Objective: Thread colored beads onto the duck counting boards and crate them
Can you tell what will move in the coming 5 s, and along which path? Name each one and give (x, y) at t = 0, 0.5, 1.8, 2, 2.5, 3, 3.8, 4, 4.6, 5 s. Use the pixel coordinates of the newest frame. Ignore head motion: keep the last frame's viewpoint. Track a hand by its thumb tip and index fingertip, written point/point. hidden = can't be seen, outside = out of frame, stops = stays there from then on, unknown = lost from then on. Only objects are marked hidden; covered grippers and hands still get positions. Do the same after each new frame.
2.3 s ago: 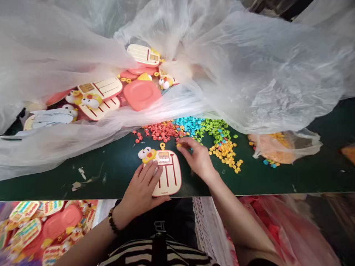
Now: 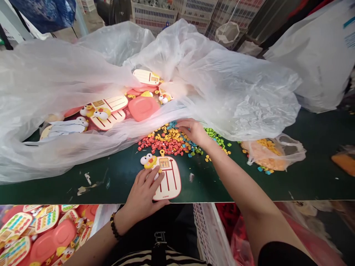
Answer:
yellow bead: hidden hidden hidden hidden hidden (168, 132) (169, 157) (169, 159) (160, 187) (160, 191)
left hand: (167, 198)/(164, 174) (171, 194)/(168, 172) (173, 195)/(165, 171) (172, 195)/(165, 171) (172, 197)/(162, 167) (165, 188)/(164, 170) (165, 187)/(164, 171) (165, 187)/(165, 172) (165, 197)/(164, 185) (172, 203)/(165, 170)
right hand: (179, 126)/(174, 128) (174, 159)/(169, 157) (169, 159)/(169, 159) (171, 156)/(169, 157) (167, 135)/(164, 137) (172, 135)/(167, 137) (172, 161)/(165, 159) (170, 164)/(163, 162) (170, 169)/(165, 171) (172, 165)/(164, 161)

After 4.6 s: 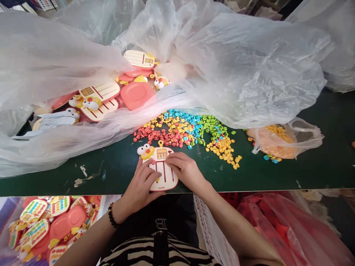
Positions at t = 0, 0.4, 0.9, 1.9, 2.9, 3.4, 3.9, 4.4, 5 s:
yellow bead: hidden hidden hidden (165, 148) (157, 177) stops
yellow bead: hidden hidden hidden hidden hidden (185, 137) (168, 150) (157, 172) (157, 171)
left hand: (162, 188)/(161, 176) (169, 194)/(160, 161) (167, 188)/(154, 163) (164, 186)/(163, 172) (166, 189)/(163, 165) (166, 189)/(163, 166) (166, 187)/(163, 167) (168, 191)/(160, 162) (170, 191)/(160, 162)
right hand: (167, 160)/(161, 162) (168, 156)/(160, 152) (175, 138)/(172, 139) (167, 150)/(159, 149) (189, 143)/(180, 138) (185, 138)/(181, 132) (167, 160)/(166, 148) (170, 163)/(167, 151) (166, 163)/(164, 152)

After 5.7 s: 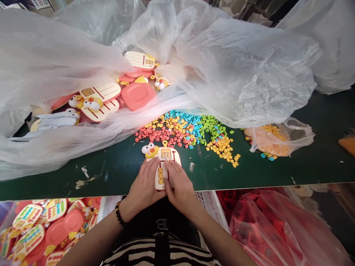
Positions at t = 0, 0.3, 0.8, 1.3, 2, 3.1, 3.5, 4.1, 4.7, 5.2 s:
blue bead: hidden hidden hidden hidden hidden (172, 147) (169, 171) (166, 165) (164, 160) (169, 176)
left hand: (166, 182)/(161, 161) (171, 187)/(162, 161) (171, 191)/(161, 160) (171, 188)/(160, 159) (169, 185)/(165, 166) (169, 186)/(163, 161) (168, 185)/(163, 161) (168, 184)/(164, 162) (172, 185)/(165, 158) (173, 184)/(173, 171)
right hand: (167, 178)/(166, 160) (168, 176)/(166, 158) (172, 164)/(167, 158) (161, 162)/(157, 161) (191, 145)/(189, 137) (175, 146)/(172, 147) (169, 164)/(169, 164) (173, 153)/(167, 149) (197, 149)/(191, 144) (178, 149)/(174, 145)

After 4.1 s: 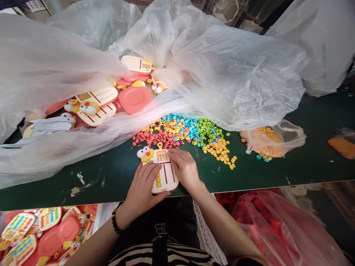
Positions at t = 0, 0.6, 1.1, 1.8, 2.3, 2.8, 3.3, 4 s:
blue bead: (164, 169) (161, 164) (166, 180) (167, 182) stops
blue bead: hidden hidden hidden hidden hidden (194, 135) (170, 155) (167, 179)
left hand: (165, 188)/(161, 166) (170, 189)/(162, 162) (171, 188)/(170, 175) (171, 189)/(169, 176) (174, 190)/(170, 167) (174, 190)/(171, 176) (173, 189)/(170, 174) (172, 191)/(169, 177)
right hand: (170, 156)/(164, 153) (194, 152)/(188, 147) (176, 152)/(171, 149) (168, 161)/(161, 161) (185, 145)/(177, 140) (193, 135)/(189, 134) (170, 161)/(166, 158) (169, 162)/(165, 167)

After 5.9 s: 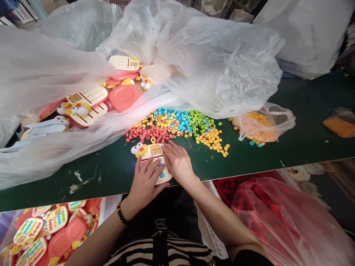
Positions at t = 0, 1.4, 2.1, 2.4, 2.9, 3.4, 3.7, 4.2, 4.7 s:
green bead: hidden (196, 136) (161, 151) (163, 143) (165, 157) (165, 157) (166, 156) (168, 167) (168, 166)
green bead: hidden hidden hidden hidden hidden (181, 135) (162, 144) (166, 156) (165, 156)
right hand: (164, 152)/(158, 146) (193, 135)/(193, 134) (163, 153)/(157, 151) (164, 145)/(159, 142) (175, 146)/(172, 146) (178, 135)/(177, 136) (159, 142)/(161, 146) (187, 132)/(182, 132) (167, 143)/(164, 144)

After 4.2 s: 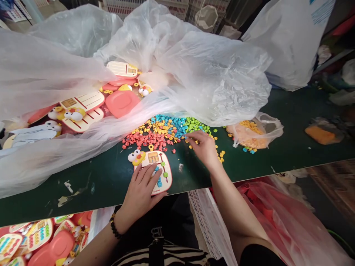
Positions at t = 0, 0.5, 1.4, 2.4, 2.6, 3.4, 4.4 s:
green bead: hidden (162, 154) (161, 157) (162, 164) stops
right hand: (183, 139)/(179, 139) (164, 151)/(161, 152) (160, 159)/(157, 159) (161, 156)/(155, 155) (166, 156)/(161, 157) (187, 145)/(183, 146) (161, 152)/(159, 151)

